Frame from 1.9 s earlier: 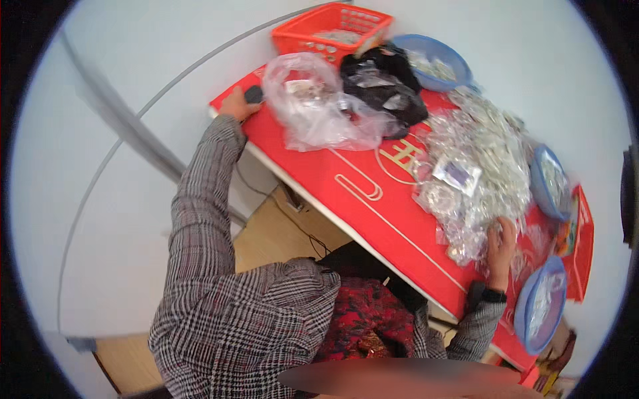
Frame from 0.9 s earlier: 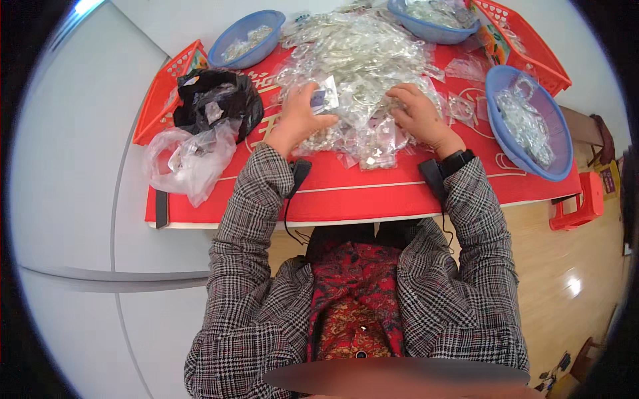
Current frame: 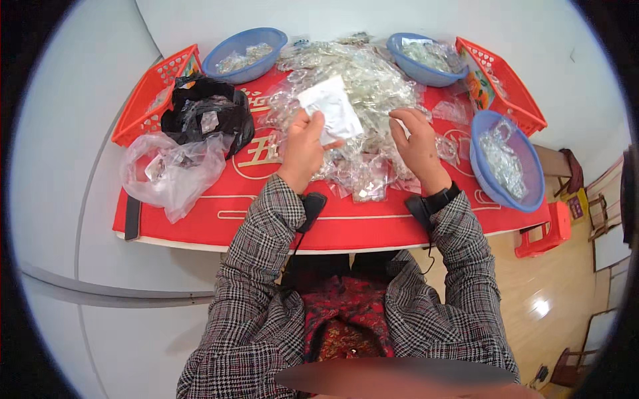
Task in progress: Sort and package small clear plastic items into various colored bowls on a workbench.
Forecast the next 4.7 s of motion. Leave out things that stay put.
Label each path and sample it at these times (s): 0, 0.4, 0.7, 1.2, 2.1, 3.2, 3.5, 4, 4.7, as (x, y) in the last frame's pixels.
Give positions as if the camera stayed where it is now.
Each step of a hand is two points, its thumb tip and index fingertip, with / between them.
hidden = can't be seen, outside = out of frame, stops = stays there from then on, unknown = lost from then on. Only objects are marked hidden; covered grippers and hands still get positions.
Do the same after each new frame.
white packet with purple picture: (330, 110) (356, 128) (385, 106) (294, 108) (279, 121) stops
clear bag with bracelet: hidden hidden hidden (355, 131) (363, 124) (332, 137) (341, 134) (356, 132) (360, 129)
left hand: (319, 114)/(326, 108) (345, 132)/(344, 117) (342, 133)/(332, 113) (298, 113)/(295, 105) (330, 122)/(329, 118) (339, 135)/(336, 143) (340, 135)/(340, 137) (343, 135)/(343, 133) (336, 133)/(337, 133)
right hand: (392, 126)/(393, 111) (369, 124)/(365, 113) (388, 111)/(387, 103) (413, 107)/(412, 101) (394, 111)/(385, 103) (359, 127)/(356, 130) (360, 126)/(358, 127) (374, 120)/(367, 118) (384, 122)/(381, 124)

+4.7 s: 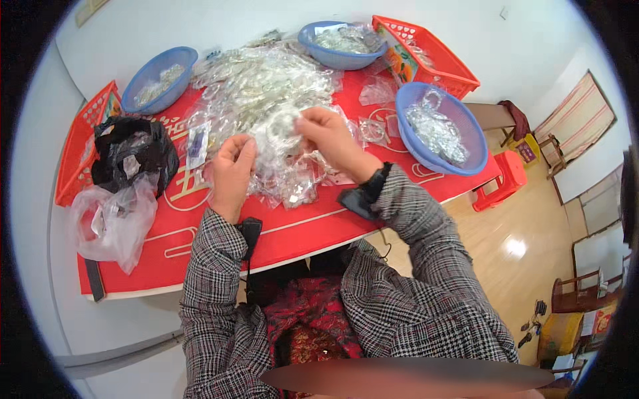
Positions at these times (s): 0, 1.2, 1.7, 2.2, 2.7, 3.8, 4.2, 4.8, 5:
clear bag with bracelet: hidden (294, 110) (285, 130) (307, 115) (301, 90) hidden hidden hidden hidden
clear bag with bangle: hidden hidden hidden hidden hidden (275, 126) (284, 126) (283, 114) (289, 117)
left hand: (252, 144)/(254, 143) (257, 142)/(258, 142) (259, 142)/(258, 136) (268, 153)/(260, 138) (276, 155)/(269, 139) (267, 146)/(265, 141) (263, 145)/(257, 137) (263, 126)/(261, 115) (278, 124)/(279, 114)
right hand: (299, 121)/(297, 123) (308, 106)/(305, 98) (311, 115)/(306, 115) (317, 105)/(315, 102) (323, 97)/(315, 81) (316, 118)/(290, 106) (326, 113)/(308, 96) (308, 115)/(306, 104) (302, 119)/(301, 107)

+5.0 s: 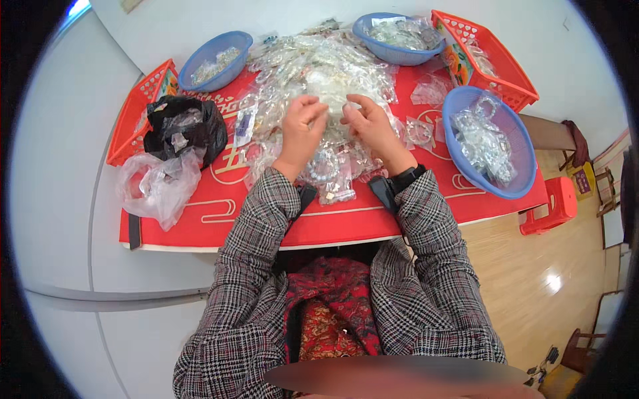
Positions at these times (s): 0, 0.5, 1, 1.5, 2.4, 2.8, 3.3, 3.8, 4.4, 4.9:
clear bag with bangle: (333, 112) (333, 110) (339, 114) (333, 119) (343, 126) (332, 129) (333, 129) (335, 130) (335, 134) (334, 126)
left hand: (323, 117)/(323, 108) (323, 112)/(313, 101) (322, 111)/(318, 101) (323, 120)/(323, 119) (330, 139)/(331, 137) (322, 130)/(323, 130) (322, 128)/(324, 129) (323, 130)/(325, 136) (329, 137)/(329, 141) (326, 131)/(328, 134)
right hand: (348, 114)/(349, 103) (349, 115)/(354, 90) (358, 108)/(355, 103) (355, 111)/(353, 110) (365, 104)/(356, 110) (346, 120)/(343, 124) (348, 119)/(347, 127) (350, 117)/(346, 125) (349, 118)/(345, 122) (347, 122)/(345, 129)

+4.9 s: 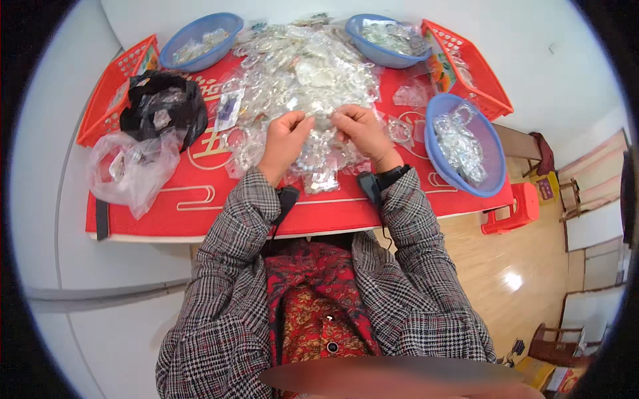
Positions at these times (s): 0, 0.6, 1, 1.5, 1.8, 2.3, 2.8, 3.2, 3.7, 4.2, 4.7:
clear bag with bangle: (321, 118) (409, 57) hidden hidden hidden hidden hidden hidden hidden hidden hidden
clear bag with silver bangle: hidden hidden hidden (312, 104) (314, 84) (290, 109) (294, 110) (290, 111) (298, 117) (299, 115) (354, 67)
left hand: (312, 122)/(313, 126) (290, 110)/(295, 110) (279, 108)/(283, 109) (286, 112)/(289, 112) (285, 111)/(290, 113) (285, 113)/(290, 115) (291, 113)/(295, 114) (285, 111)/(290, 115) (290, 114)/(294, 117) (289, 113)/(293, 121) (272, 111)/(281, 115)
right hand: (335, 115)/(331, 122) (423, 52)/(419, 52) (339, 91)/(335, 85) (324, 98)/(327, 93) (326, 93)/(321, 93) (303, 119)/(300, 122) (309, 111)/(305, 107) (321, 101)/(313, 93) (309, 113)/(305, 107) (309, 115)/(308, 119) (369, 69)/(368, 77)

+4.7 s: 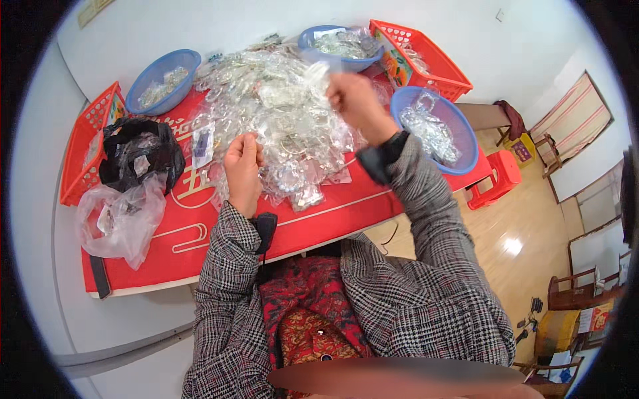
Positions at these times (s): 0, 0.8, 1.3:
small clear jewelry bag: hidden (288, 133) (307, 121)
right hand: (333, 79)/(333, 87) (291, 124)/(286, 112) (324, 100)/(317, 99)

